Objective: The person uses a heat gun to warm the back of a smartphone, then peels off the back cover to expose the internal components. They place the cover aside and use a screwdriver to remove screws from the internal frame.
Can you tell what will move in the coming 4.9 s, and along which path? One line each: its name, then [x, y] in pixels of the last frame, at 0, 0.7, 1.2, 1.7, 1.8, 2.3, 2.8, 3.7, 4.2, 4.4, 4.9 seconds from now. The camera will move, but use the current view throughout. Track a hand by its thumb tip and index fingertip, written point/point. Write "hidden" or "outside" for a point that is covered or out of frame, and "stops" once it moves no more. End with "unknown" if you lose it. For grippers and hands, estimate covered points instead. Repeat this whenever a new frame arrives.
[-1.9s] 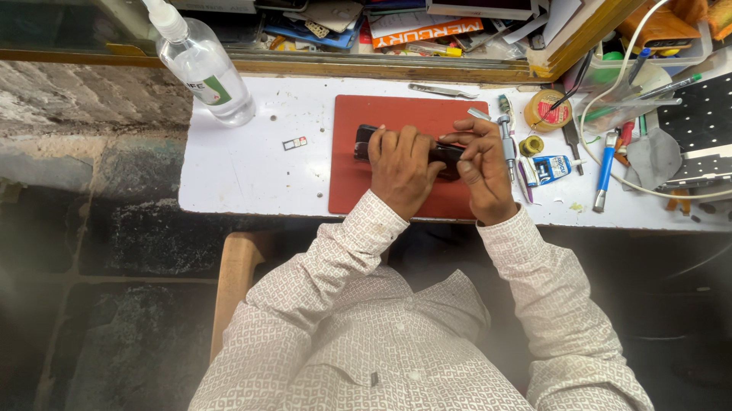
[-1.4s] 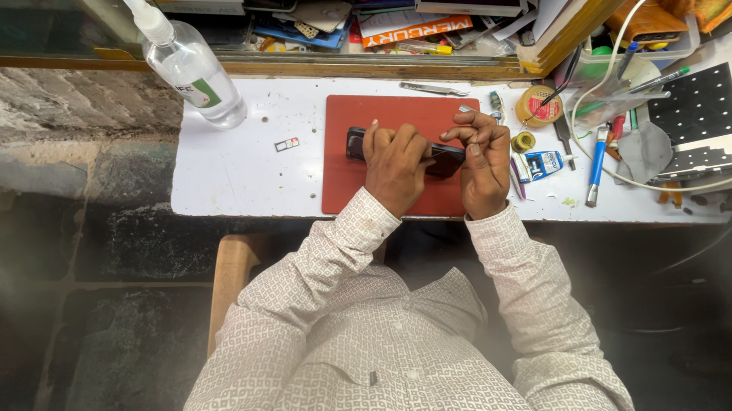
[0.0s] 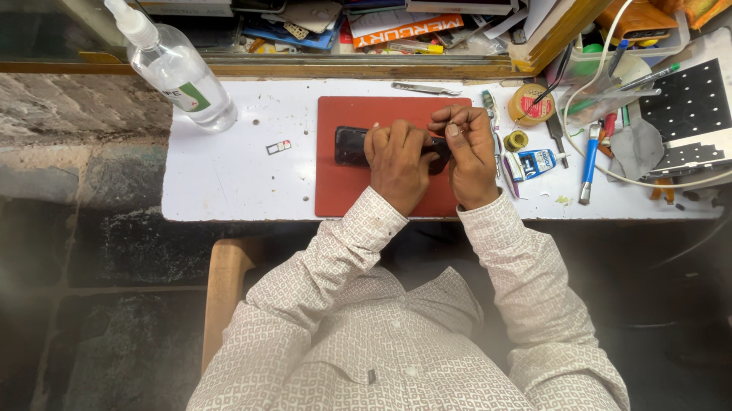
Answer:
black smartphone: [391, 148] [391, 149] [393, 148] [390, 144] [390, 143] [390, 146] [389, 148] [388, 147] [419, 121] [413, 120] [406, 125]
small metal pry blade: hidden [444, 146] [457, 151] [454, 152] [453, 151] [454, 153] [456, 150] [468, 160] [470, 158] stops
left hand: [431, 154]/[427, 143] [428, 156]/[427, 151] [435, 162]/[429, 139] [445, 168]/[442, 140] [447, 166]/[442, 141] [448, 168]/[441, 146] [446, 169]/[445, 147] [449, 170]/[440, 149] [438, 127]/[390, 99] [433, 130]/[381, 106] [422, 127]/[389, 101]
right hand: [448, 127]/[451, 123] [462, 143]/[452, 141] [466, 150]/[460, 144] [461, 152]/[458, 146] [461, 152]/[459, 146] [463, 155]/[461, 150] [465, 153]/[460, 147] [470, 156]/[473, 153] [422, 149]/[424, 123] [425, 144]/[422, 118] [419, 142]/[417, 124]

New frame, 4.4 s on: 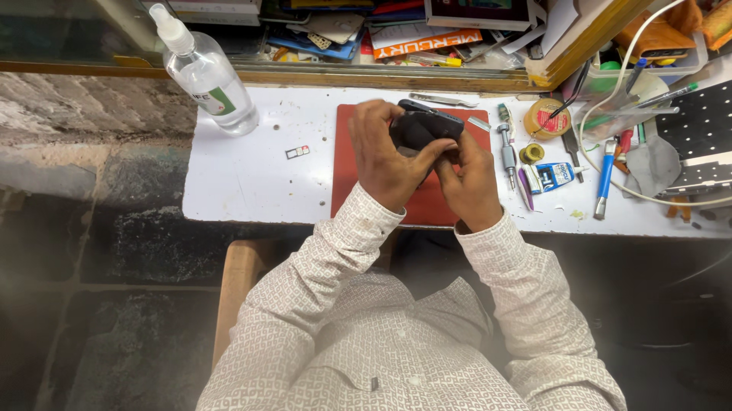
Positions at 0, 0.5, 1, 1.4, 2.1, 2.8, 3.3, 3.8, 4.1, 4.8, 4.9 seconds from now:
black smartphone: [428, 130] [421, 134] [417, 134] [419, 134] [424, 136] [412, 148] [388, 137] [409, 163] stops
gray phone back cover: hidden hidden hidden hidden hidden hidden [388, 140] [409, 167] stops
left hand: [447, 140]/[398, 115] [438, 137]/[406, 110] [432, 132]/[407, 128] [430, 136]/[412, 136] [436, 143]/[426, 123] [431, 145]/[420, 139] [397, 121]/[383, 117] [392, 159]/[362, 146] [396, 159]/[365, 155] [390, 163]/[377, 172] [388, 165]/[377, 173]
right hand: [438, 154]/[436, 128] [433, 152]/[432, 133] [428, 151]/[428, 136] [426, 150]/[429, 137] [431, 153]/[432, 129] [419, 157]/[423, 140] [401, 165]/[407, 144] [442, 163]/[441, 149] stops

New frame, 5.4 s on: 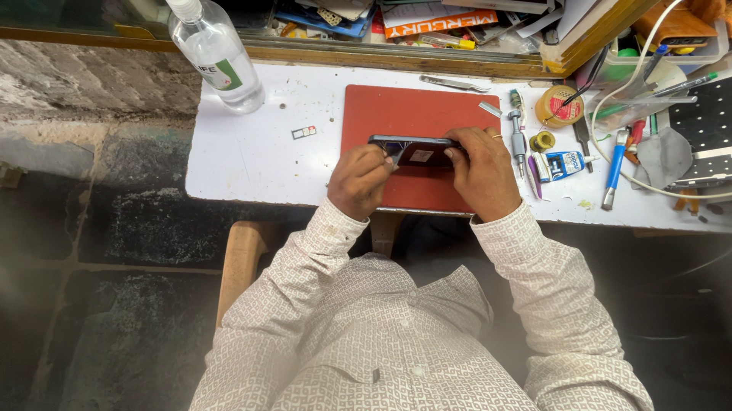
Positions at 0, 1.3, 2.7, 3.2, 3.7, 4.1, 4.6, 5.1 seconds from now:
black smartphone: [417, 148] [419, 145] [421, 145] [422, 146] [425, 148] [431, 152] [428, 136] [408, 127]
gray phone back cover: [417, 155] [414, 161] [426, 169] [420, 162] [423, 163] [429, 173] [432, 185] [513, 203]
left hand: [388, 165]/[388, 166] [397, 169]/[372, 161] [415, 189]/[412, 177] [405, 159]/[397, 156] [405, 152]/[405, 137] [405, 149]/[405, 135] [400, 132]/[397, 119] [380, 124]/[381, 123]
right hand: [450, 152]/[450, 140] [448, 153]/[446, 139] [455, 158]/[450, 134] [456, 157]/[453, 148] [457, 159]/[460, 155] [462, 176]/[464, 174] [463, 209]/[463, 210] [542, 233]/[548, 235]

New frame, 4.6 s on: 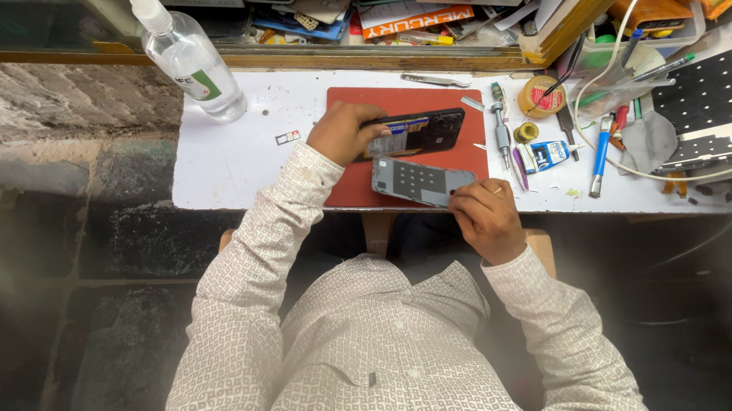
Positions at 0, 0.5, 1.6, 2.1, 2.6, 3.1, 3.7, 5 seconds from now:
black smartphone: [412, 134] [393, 126] [385, 123] [395, 134] [395, 134] [395, 134] [396, 139] [406, 146]
gray phone back cover: [423, 183] [504, 195] [405, 146] [281, 166] [274, 161] [284, 124] stops
SIM card tray: [287, 137] [287, 137] [287, 137] [287, 137] [314, 100] stops
left hand: [388, 131]/[384, 118] [368, 125]/[369, 124] [382, 150]/[366, 140] [258, 186]/[254, 169] [256, 174]/[249, 162] [270, 137]/[260, 137] [365, 116]/[359, 109] [394, 168]/[384, 139]
right hand: [455, 204]/[455, 205] [534, 225]/[540, 226] [443, 134]/[446, 133] [339, 143]/[318, 115] [327, 129]/[321, 99] [423, 125]/[421, 85] [366, 181]/[436, 130] [418, 166]/[425, 114]

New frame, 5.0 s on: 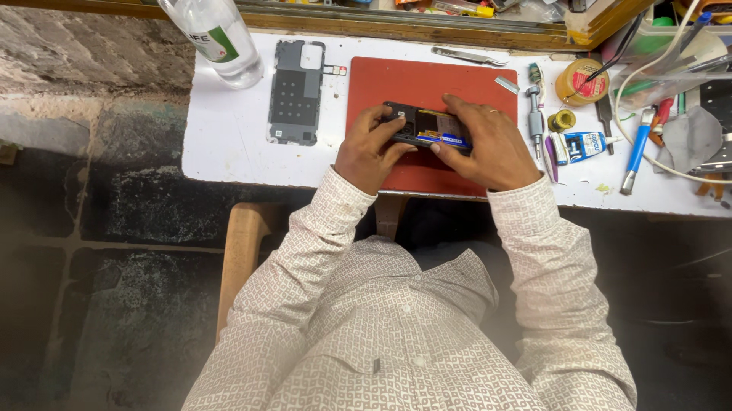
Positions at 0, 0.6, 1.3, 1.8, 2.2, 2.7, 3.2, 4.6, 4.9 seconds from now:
black smartphone: [430, 129] [431, 129] [432, 128] [432, 127] [463, 98] [475, 95] [472, 99] [466, 100] [465, 101]
left hand: [410, 149]/[402, 118] [412, 152]/[402, 121] [413, 153]/[404, 122] [412, 153]/[404, 122] [452, 102]/[452, 60] [461, 151]/[439, 58] [461, 160]/[439, 72] stops
right hand: [436, 150]/[449, 94] [433, 153]/[449, 98] [431, 152]/[451, 99] [430, 153]/[453, 99] [475, 108]/[453, 75] [512, 84]/[459, 66] [512, 86]/[454, 72] [505, 89]/[449, 78] [503, 87]/[446, 79]

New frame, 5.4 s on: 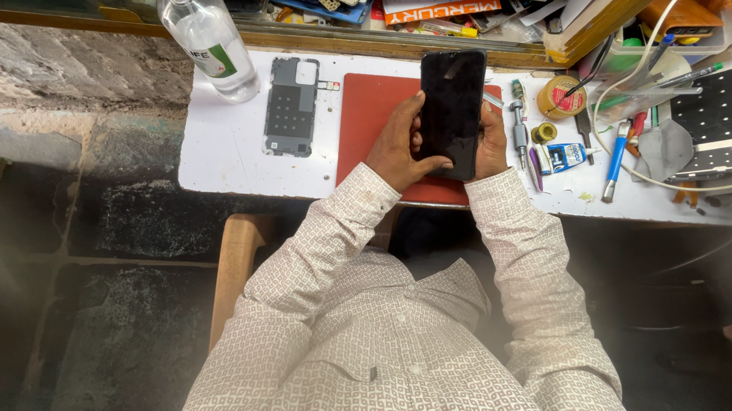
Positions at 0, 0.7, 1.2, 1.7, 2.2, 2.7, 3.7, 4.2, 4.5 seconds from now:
black smartphone: [451, 114] [420, 144] [419, 145] [413, 154] [408, 163] stops
gray precision screwdriver: [519, 134] [519, 134] [519, 134] [519, 134] [518, 137] [545, 124] [519, 176] [501, 176] [497, 174]
left hand: [449, 170]/[422, 94] [380, 173]/[367, 106] [381, 179]/[375, 105] [377, 189]/[376, 121] [366, 197]/[363, 131] [360, 198]/[360, 133] [433, 187]/[428, 188] [440, 169]/[435, 171] [442, 157]/[440, 162]
right hand: [489, 103]/[435, 95] [410, 183]/[433, 97] [412, 187]/[433, 99] [407, 194]/[426, 108] [518, 140]/[530, 126] [548, 136]/[566, 96] [514, 186]/[546, 162] [498, 187]/[517, 156] [496, 186]/[510, 154]

